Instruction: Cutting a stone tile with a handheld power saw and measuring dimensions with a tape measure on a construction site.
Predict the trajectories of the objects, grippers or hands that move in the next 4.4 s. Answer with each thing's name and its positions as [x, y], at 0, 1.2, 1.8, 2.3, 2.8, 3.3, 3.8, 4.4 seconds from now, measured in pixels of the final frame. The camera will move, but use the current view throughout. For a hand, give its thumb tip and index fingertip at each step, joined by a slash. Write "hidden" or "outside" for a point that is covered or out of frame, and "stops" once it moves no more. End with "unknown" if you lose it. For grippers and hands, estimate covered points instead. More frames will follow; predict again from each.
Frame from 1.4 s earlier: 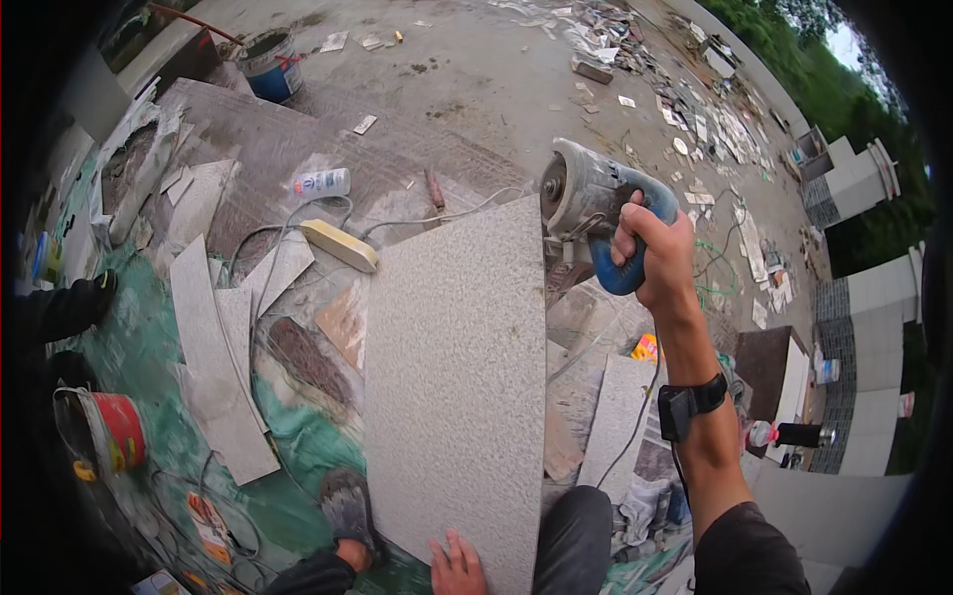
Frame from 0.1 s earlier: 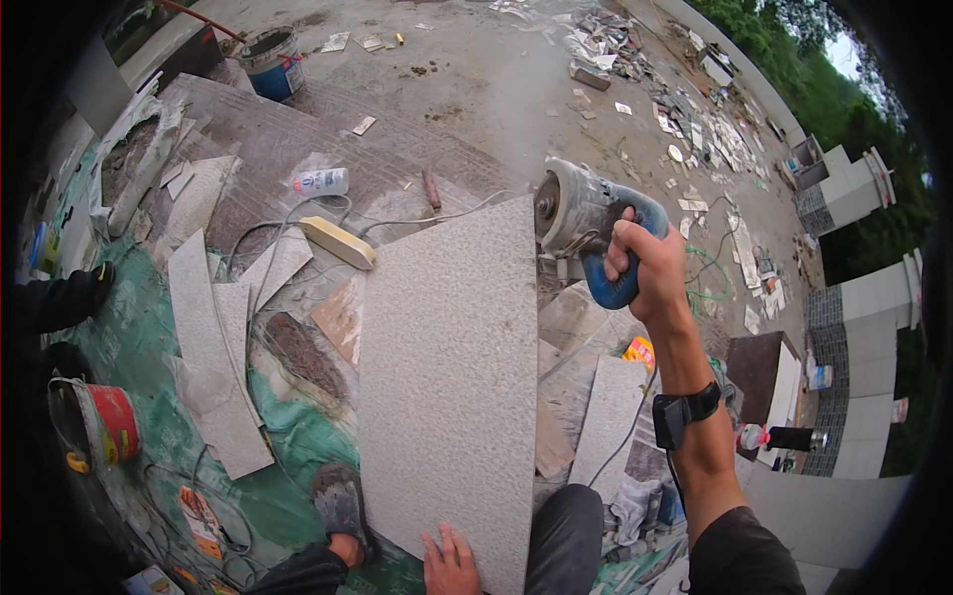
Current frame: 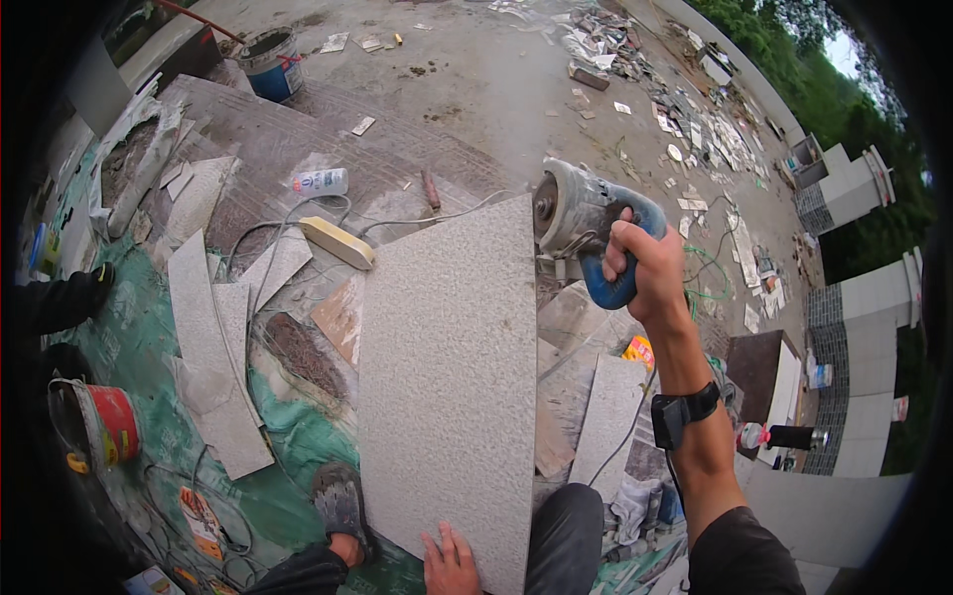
power saw with blue handle: [593, 222] hidden [594, 229] [594, 236] [595, 245] [594, 259] [597, 274] [602, 297]

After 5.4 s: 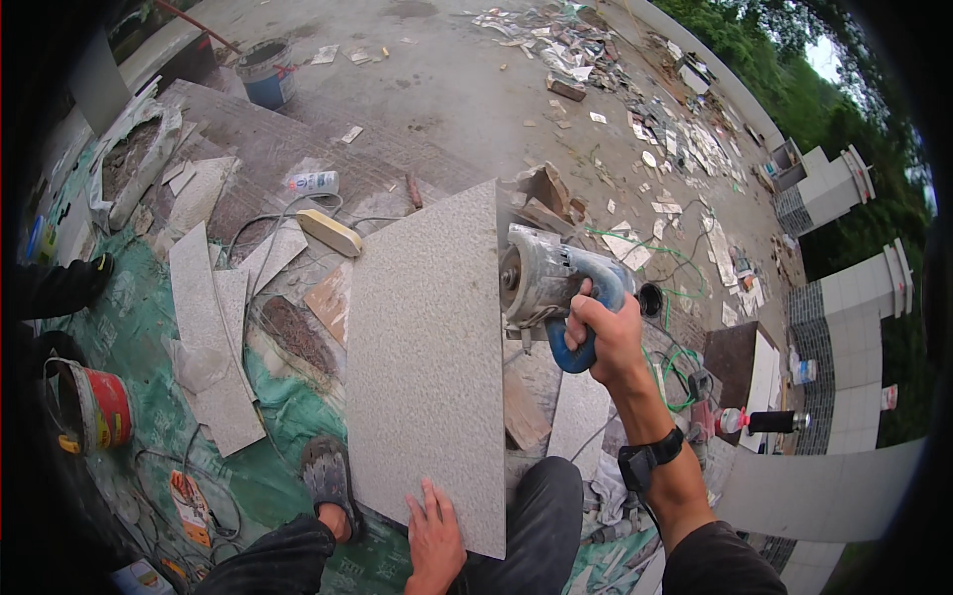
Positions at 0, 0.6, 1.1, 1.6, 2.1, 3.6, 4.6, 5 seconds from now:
power saw with blue handle: [558, 286] [557, 296] [559, 312] [559, 320] [560, 333] [562, 375] [560, 386] [560, 392]
large grey stone tile: [426, 363] [425, 366] [424, 368] [422, 371] hidden [422, 379] stops
right hand: [576, 299]/[584, 290] [574, 311]/[580, 301] [577, 325]/[587, 316] [574, 334]/[584, 325] [575, 350]/[584, 340] [576, 392]/[583, 381] [579, 404]/[587, 391] [578, 412]/[585, 399]

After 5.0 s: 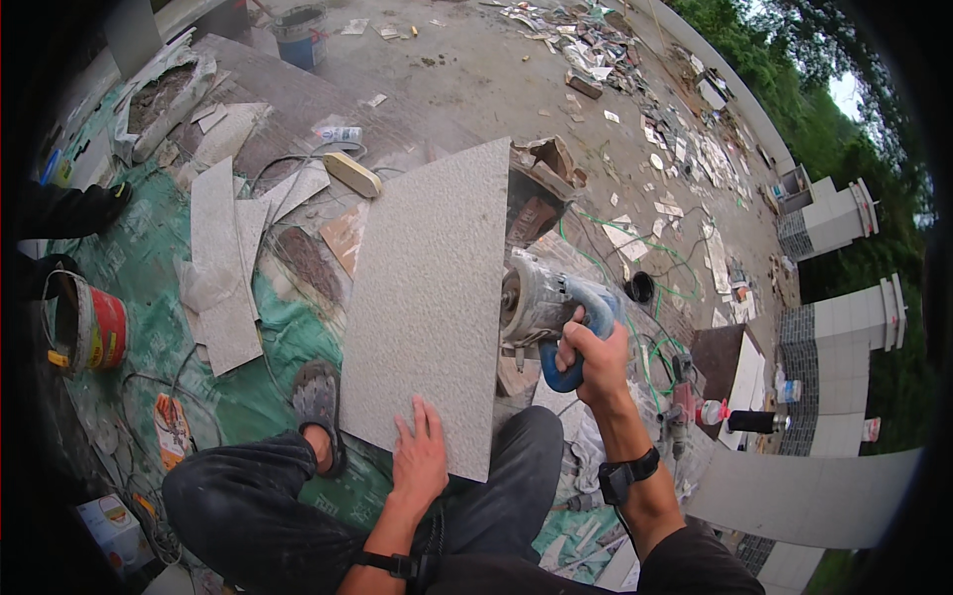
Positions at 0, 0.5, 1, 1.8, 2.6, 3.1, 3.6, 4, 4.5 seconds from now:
power saw with blue handle: [552, 306] [553, 322] [553, 334] [549, 354] [552, 382] [552, 393] [550, 406] [550, 413] [550, 426]
right hand: [568, 326]/[575, 316] [568, 341]/[577, 331] [566, 353]/[574, 342] [563, 375]/[572, 365] [564, 406]/[573, 392] [563, 417]/[571, 406] [560, 431]/[568, 417] [559, 439]/[568, 426] [559, 449]/[567, 437]

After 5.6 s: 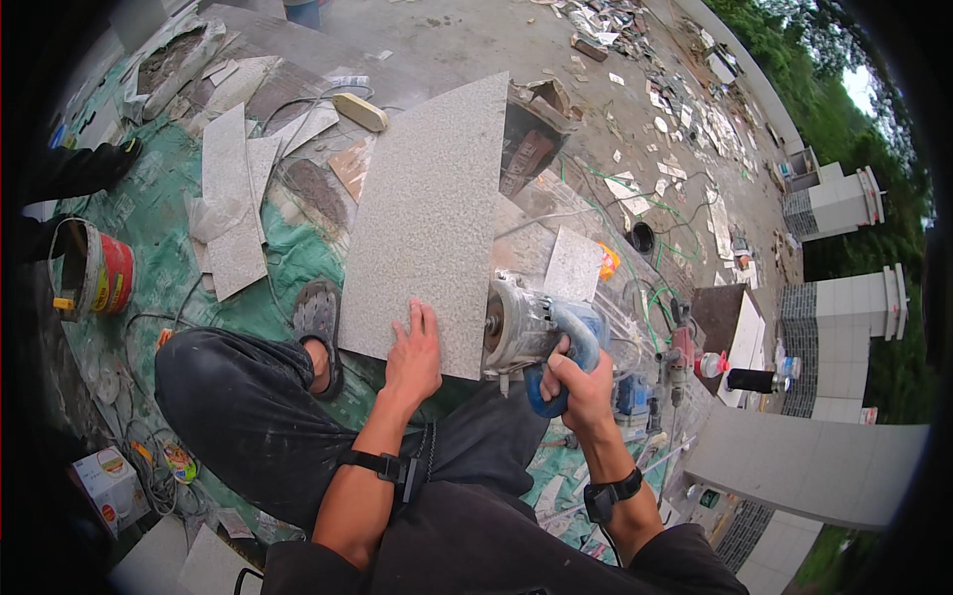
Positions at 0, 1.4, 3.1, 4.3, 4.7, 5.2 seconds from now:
power saw with blue handle: [541, 332] [539, 348] [539, 369] [575, 336] [589, 308] [598, 332]
large grey stone tile: hidden [424, 233] [424, 234] [431, 213] [422, 201] [419, 203]
right hand: [553, 357]/[559, 346] [550, 375]/[557, 362] [549, 398]/[557, 385] [600, 338]/[598, 332] [624, 298]/[621, 304] [637, 336]/[633, 337]

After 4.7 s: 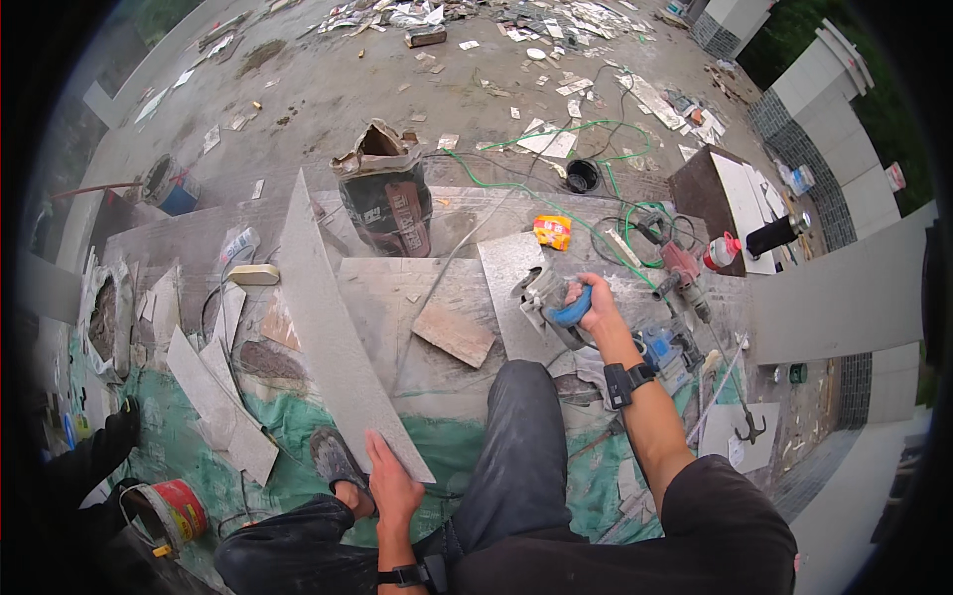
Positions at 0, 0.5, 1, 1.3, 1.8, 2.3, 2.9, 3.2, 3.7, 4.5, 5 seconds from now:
power saw with blue handle: [551, 306] [591, 303] [583, 301] stops
large grey stone tile: [331, 335] [331, 336] [332, 341] [334, 336] [286, 315] [330, 254] [379, 306] [380, 319] [329, 348] [284, 348] [267, 373]
left hand: [408, 472]/[374, 431] [412, 470]/[371, 439] [417, 477]/[376, 439] [424, 465]/[390, 433] [399, 475]/[364, 454] [326, 436]/[331, 407] [340, 421]/[357, 413] [337, 422]/[352, 422] [374, 348]/[368, 305] [399, 388]/[404, 350] [391, 388]/[393, 362]
right hand: [580, 274]/[580, 282] [629, 283]/[627, 286] [433, 247]/[436, 257] [321, 228]/[330, 235] [258, 174]/[266, 162] [387, 349]/[391, 251] [440, 425]/[438, 379] [429, 426]/[433, 377] [431, 421]/[434, 377] [328, 499]/[405, 388] [376, 474]/[407, 389]

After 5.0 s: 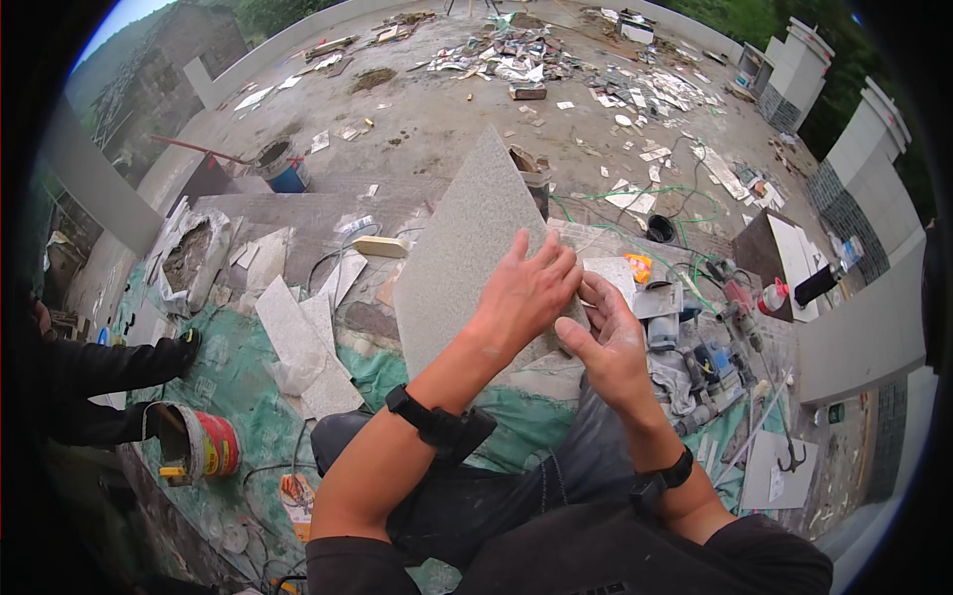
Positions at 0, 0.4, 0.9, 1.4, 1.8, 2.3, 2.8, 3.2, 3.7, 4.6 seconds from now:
large grey stone tile: [471, 256] [501, 265] [556, 294] [530, 311] [527, 305] [537, 288] [542, 277] [542, 278] [515, 295] [504, 296]
left hand: [561, 287]/[566, 269] [545, 367]/[550, 292] [589, 422]/[574, 405] [654, 471]/[657, 457] [649, 472]/[658, 455] [620, 438]/[611, 432] [553, 389]/[550, 328] [553, 394]/[551, 336] [561, 391]/[560, 349] [527, 400]/[538, 347]
right hand: [560, 323]/[584, 275] [590, 319]/[582, 317] [642, 310]/[605, 332] [656, 306]/[610, 321] [655, 308]/[610, 322] [649, 312]/[604, 329] [617, 339]/[611, 350] [577, 229]/[576, 247] [579, 256]/[563, 238] [602, 278]/[589, 286]

